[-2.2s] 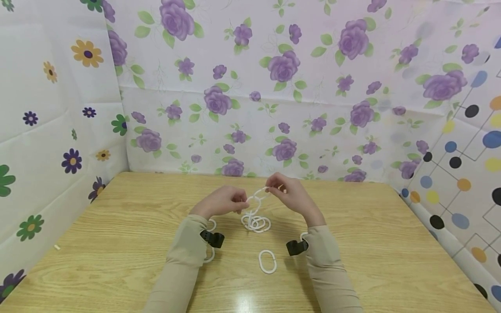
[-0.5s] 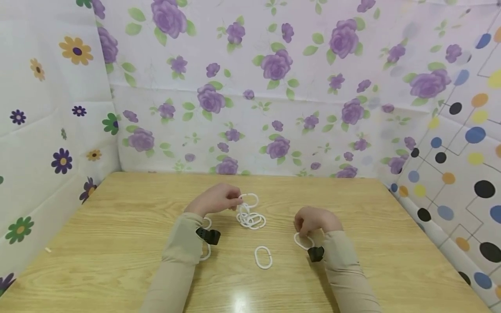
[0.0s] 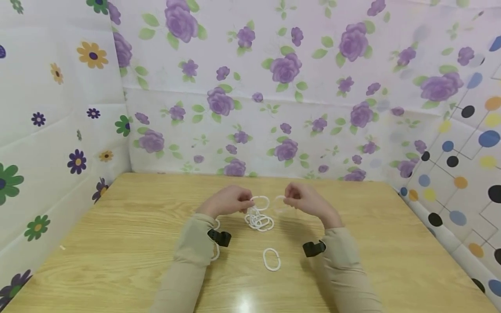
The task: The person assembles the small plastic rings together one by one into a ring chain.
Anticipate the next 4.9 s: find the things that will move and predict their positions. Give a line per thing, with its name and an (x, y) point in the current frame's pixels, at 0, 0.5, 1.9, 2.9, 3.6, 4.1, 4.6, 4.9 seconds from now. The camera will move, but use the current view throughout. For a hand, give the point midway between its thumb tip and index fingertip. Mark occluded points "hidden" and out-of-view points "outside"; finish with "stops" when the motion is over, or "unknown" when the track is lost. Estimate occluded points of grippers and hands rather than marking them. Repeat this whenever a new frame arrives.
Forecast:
white plastic ring: (283, 204) (267, 185) (265, 188) (271, 187) (262, 199) stops
white plastic ring: (272, 259) (272, 259) (272, 259) (272, 259) (272, 259) (273, 260) (274, 253) (270, 248)
right hand: (281, 199) (270, 185) (263, 193) (269, 186) (263, 213) (270, 243) (271, 238) (266, 234)

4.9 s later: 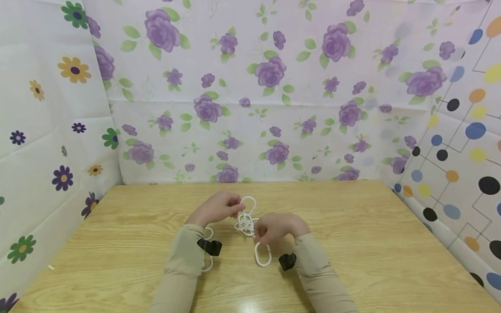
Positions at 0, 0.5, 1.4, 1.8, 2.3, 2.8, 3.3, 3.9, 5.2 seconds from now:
white plastic ring: (248, 205) (249, 206) (245, 200) (244, 193) (246, 194) (248, 195) (250, 193) (251, 190) hidden
white plastic ring: (263, 254) (258, 220) (261, 195) (262, 187) (263, 189) (260, 191) (261, 190) (256, 190) (258, 194)
left hand: (239, 208) (240, 209) (237, 204) (236, 198) (238, 198) (241, 198) (242, 197) (241, 195) (243, 205)
right hand: (259, 239) (262, 216) (265, 199) (264, 193) stops

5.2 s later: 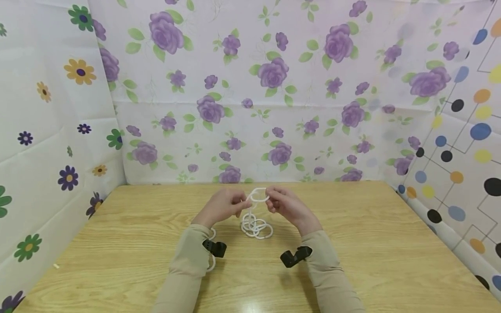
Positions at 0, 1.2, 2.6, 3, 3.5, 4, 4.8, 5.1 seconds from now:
white plastic ring chain: (255, 223) (254, 226) (251, 219) (250, 218) (246, 204) (250, 221) stops
white plastic ring: (260, 195) (257, 211) (244, 196) (245, 198) (244, 198) (247, 200) (247, 192) (247, 192)
white plastic ring: (211, 263) (211, 263) (212, 263) (231, 264) (239, 246) (252, 233) (262, 207) (262, 205)
left hand: (245, 205) (250, 213) (238, 201) (238, 202) (238, 202) (239, 203) (240, 197) (240, 197)
right hand: (264, 192) (257, 206) (223, 268) (235, 267) (240, 234) (252, 218) (264, 199) (264, 198)

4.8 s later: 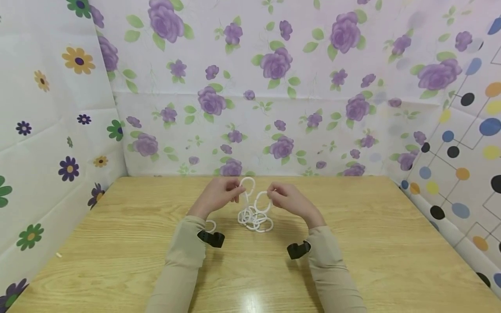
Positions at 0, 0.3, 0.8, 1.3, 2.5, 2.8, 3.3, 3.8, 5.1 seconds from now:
white plastic ring chain: (253, 216) (253, 215) (253, 217) (254, 216) (251, 218) (239, 212) (247, 214) (246, 209) (250, 219)
white plastic ring: (263, 202) (263, 200) (260, 198) (260, 191) (243, 198) (235, 192) (234, 194) (235, 194) hidden
white plastic ring: (209, 226) (209, 226) (209, 226) (209, 226) (209, 226) (209, 226) (208, 229) (225, 241) (244, 194)
left hand: (241, 191) (240, 191) (243, 192) (245, 195) (232, 203) (224, 198) (224, 198) (225, 200) (232, 204)
right hand: (265, 194) (265, 193) (263, 192) (265, 186) (250, 198) (232, 219) (212, 239) (228, 238) (248, 198)

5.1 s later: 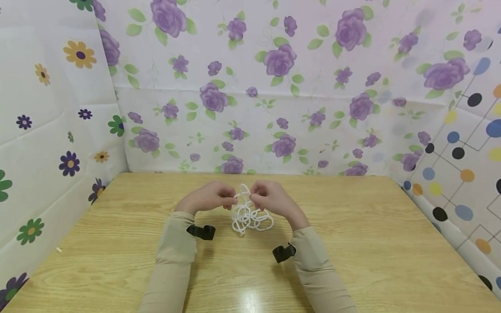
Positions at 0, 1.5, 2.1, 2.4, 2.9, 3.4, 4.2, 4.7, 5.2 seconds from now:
white plastic ring chain: (250, 217) (250, 216) (250, 222) (250, 223) (245, 214) (240, 207) (233, 210) (232, 210) (242, 206)
white plastic ring: (246, 192) (260, 198) hidden hidden hidden hidden hidden hidden hidden
left hand: (233, 202) (232, 204) (237, 211) (240, 210) (220, 184) (204, 168) (194, 159) (180, 165) (179, 176)
right hand: (249, 196) (260, 190) (249, 200) (241, 199) (264, 213) (275, 216) (270, 213) (281, 223) (305, 205)

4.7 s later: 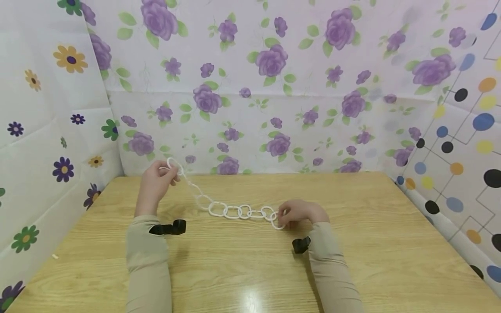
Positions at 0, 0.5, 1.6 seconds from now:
white plastic ring chain: (229, 210) (239, 206) (252, 204)
left hand: (175, 167) (174, 178) (182, 206)
right hand: (278, 222) (301, 203) (317, 203)

